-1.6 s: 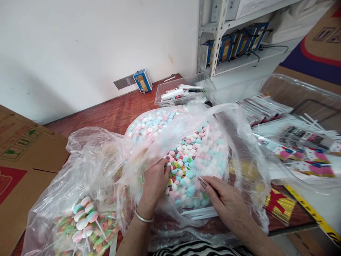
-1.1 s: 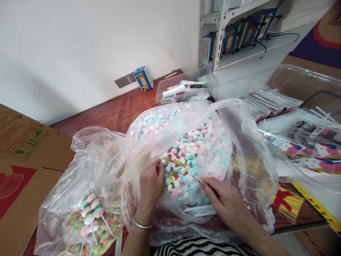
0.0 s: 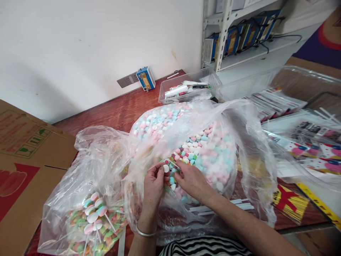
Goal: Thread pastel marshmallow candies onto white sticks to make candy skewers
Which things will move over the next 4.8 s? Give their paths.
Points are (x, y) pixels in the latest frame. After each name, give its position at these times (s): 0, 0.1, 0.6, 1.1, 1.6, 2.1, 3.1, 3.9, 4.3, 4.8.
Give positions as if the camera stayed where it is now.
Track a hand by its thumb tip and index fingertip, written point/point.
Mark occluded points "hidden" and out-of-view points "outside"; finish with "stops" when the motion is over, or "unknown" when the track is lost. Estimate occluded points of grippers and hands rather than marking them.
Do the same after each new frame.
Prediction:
white lollipop stick: (174, 164) (177, 163) (187, 167) (190, 167) (184, 177) (187, 178) (189, 178) (196, 166) stops
blue and white marshmallow: (166, 169) (165, 167) (178, 169) (176, 168) (173, 165) (177, 167) (187, 170) (192, 158) stops
large clear plastic bag of marshmallows: (192, 162) (192, 162) (192, 162) (192, 162) (192, 162) (192, 162) (192, 162) (189, 163) (189, 163) (185, 166)
left hand: (165, 166)/(166, 164) (163, 165)/(164, 163) (175, 169)/(176, 166) (178, 171)/(175, 166) (174, 166)/(171, 164) (180, 169)/(176, 166) (175, 171)/(171, 160) (146, 145)/(146, 140) (154, 143)/(157, 142) (153, 154)/(156, 155)
right hand: (178, 173)/(174, 170) (181, 174)/(175, 170) (180, 172)/(182, 173) (182, 168)/(181, 170) (191, 187)/(183, 182) (190, 186)/(182, 187) (190, 177)/(195, 189) (193, 169)/(190, 172) (193, 171)/(193, 178) (193, 172)/(192, 177)

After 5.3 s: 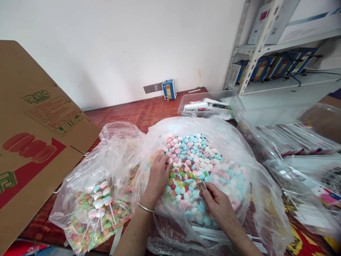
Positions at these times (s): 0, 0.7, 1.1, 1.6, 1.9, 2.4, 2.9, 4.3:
white lollipop stick: (204, 185) (203, 180) (207, 182) (206, 183) (200, 181) (191, 192) (192, 192) (190, 195)
blue and white marshmallow: (201, 176) (200, 166) (203, 169) (201, 168) (195, 169) (187, 185) (189, 185) (188, 189)
pink and white marshmallow: (169, 161) (191, 177) (194, 180) (192, 177) (184, 173) (180, 171) (181, 172) (178, 181)
left hand: (169, 163)/(172, 160) (188, 176)/(188, 172) (192, 180)/(190, 177) (192, 180)/(190, 174) (184, 174)/(182, 171) (180, 172)/(177, 169) (181, 174)/(179, 170) (177, 175)/(182, 174)
right hand: (201, 187)/(198, 192) (190, 180)/(191, 175) (193, 183)/(195, 181) (195, 182)/(194, 180) (197, 185)/(192, 182) (192, 198)/(190, 211) (193, 196)/(190, 209) (187, 199)/(186, 201)

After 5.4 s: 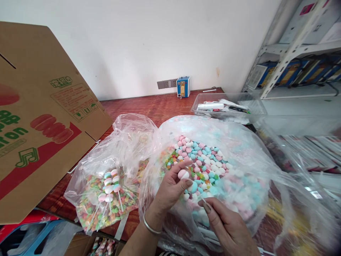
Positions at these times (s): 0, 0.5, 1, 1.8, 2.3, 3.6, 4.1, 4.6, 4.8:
white lollipop stick: (204, 202) (218, 210) (227, 198) (211, 196) (207, 196) (208, 192) (206, 192) (198, 189) (199, 191)
blue and white marshmallow: (193, 188) (205, 196) (217, 190) (203, 184) (199, 183) (203, 183) (200, 183) (194, 180) (195, 181)
pink and white marshmallow: (183, 174) (162, 169) hidden hidden hidden hidden hidden hidden hidden
left hand: (191, 178)/(190, 163) (176, 171)/(176, 165) (179, 167)/(185, 167) (181, 167)/(179, 165) (177, 165)/(182, 164) (173, 165)/(177, 164) (174, 157)/(176, 158) (189, 168)/(186, 164) (192, 173)/(190, 169)
right hand: (204, 206)/(201, 215) (219, 215)/(220, 228) (229, 204)/(220, 203) (212, 204)/(209, 212) (208, 202)/(205, 212) (210, 199)/(204, 204) (208, 200)/(205, 209) (202, 195)/(200, 210) (203, 196)/(198, 208)

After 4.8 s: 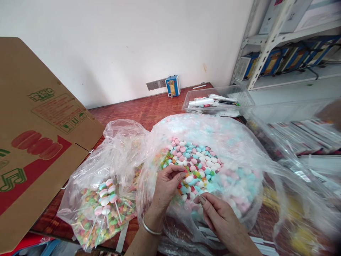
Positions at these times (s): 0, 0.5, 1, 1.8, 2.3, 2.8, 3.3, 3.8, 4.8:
white lollipop stick: (196, 190) (196, 190) (214, 204) (196, 190) (197, 191) (200, 195) (201, 195) (199, 190) (204, 185)
blue and white marshmallow: (190, 181) (191, 184) (211, 198) (203, 200) (203, 199) (202, 198) (202, 195) (200, 192) (205, 186)
pink and white marshmallow: hidden hidden hidden (185, 173) (187, 174) (191, 177) (195, 180) (193, 178) (199, 175)
orange gummy ring: (185, 171) (189, 178) (193, 184) (200, 194) (199, 193) (199, 191) (199, 188) (197, 185) (202, 180)
left hand: (186, 173)/(184, 170) (185, 170)/(192, 173) (200, 184)/(209, 182) (187, 176)/(183, 169) (190, 179)/(186, 173) (194, 181)/(191, 176) (197, 184)/(194, 179) (183, 172)/(191, 172) (155, 168)/(157, 164)
right hand: (199, 195)/(196, 207) (201, 202)/(200, 212) (215, 208)/(210, 211) (210, 211)/(211, 225) (208, 209)/(210, 223) (203, 206)/(204, 221) (204, 204)/(205, 217) (205, 200)/(206, 214) (207, 195)/(207, 205)

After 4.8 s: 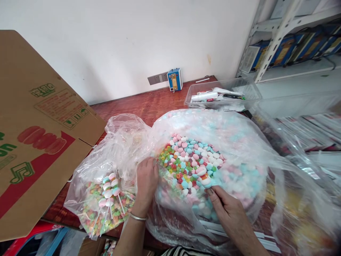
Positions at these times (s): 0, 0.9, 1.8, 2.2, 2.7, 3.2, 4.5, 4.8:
white lollipop stick: (206, 181) (202, 182) (192, 185) (198, 187) (198, 187) (197, 186) (206, 176) (216, 159)
blue and white marshmallow: (207, 182) (203, 185) (194, 188) (200, 190) (200, 189) (199, 189) (208, 177) (216, 160)
pink and white marshmallow: (201, 171) (197, 174) (186, 176) (193, 179) (193, 178) (193, 178) (202, 168) (211, 149)
orange gummy ring: (204, 176) (200, 179) (190, 182) (196, 185) (196, 184) (196, 184) (205, 173) (213, 154)
green gummy ring: hidden hidden hidden hidden hidden (188, 170) (198, 163) (207, 145)
left hand: (157, 164)/(159, 159) (167, 159)/(170, 160) (181, 172)/(180, 170) (168, 168)/(171, 166) (168, 161)/(170, 161) (187, 171)/(184, 169) (184, 156)/(188, 154) (192, 142)/(197, 141)
right hand: (209, 191)/(208, 201) (205, 193)/(205, 201) (197, 195)/(197, 207) (202, 196)/(204, 209) (202, 195)/(205, 209) (201, 196)/(200, 208) (211, 184)/(210, 195) (223, 165)/(217, 171)

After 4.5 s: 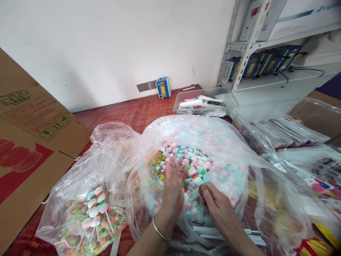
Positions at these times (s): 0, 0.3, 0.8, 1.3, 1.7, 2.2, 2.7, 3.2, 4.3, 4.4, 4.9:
white lollipop stick: (197, 179) (204, 162) (225, 165) (225, 164) (226, 162) (226, 162) (222, 181) (215, 184) (210, 196) stops
blue and white marshmallow: (198, 181) (204, 163) (225, 166) (226, 165) (226, 163) (226, 162) (219, 173) (210, 177) (210, 196) stops
pink and white marshmallow: (192, 172) (199, 153) (219, 157) (220, 157) (221, 154) (222, 155) (214, 161) (203, 168) (199, 184) stops
orange gummy ring: (195, 176) (201, 158) (222, 161) (223, 161) (223, 159) (224, 159) (216, 166) (206, 172) (204, 190) stops
green gummy ring: (188, 167) (195, 149) (215, 152) hidden hidden hidden (211, 155) (199, 160) (193, 179) stops
blue and white marshmallow: hidden hidden hidden hidden hidden hidden (205, 176) (204, 183) (187, 170) stops
left hand: (174, 162)/(178, 159) (182, 147)/(187, 146) (188, 154)/(189, 158) (188, 149)/(187, 152) (192, 150)/(190, 145) (197, 149)/(194, 145) (206, 176)/(205, 171) (201, 177)/(200, 174) (187, 170)/(183, 166) stops
right hand: (201, 187)/(201, 198) (211, 167)/(206, 174) (232, 170)/(223, 175) (232, 170)/(222, 172) (232, 168)/(221, 170) (232, 168)/(223, 173) (210, 184)/(209, 177) (206, 189)/(206, 189) (217, 208)/(213, 215) (217, 208)/(214, 216) (214, 207)/(211, 214)

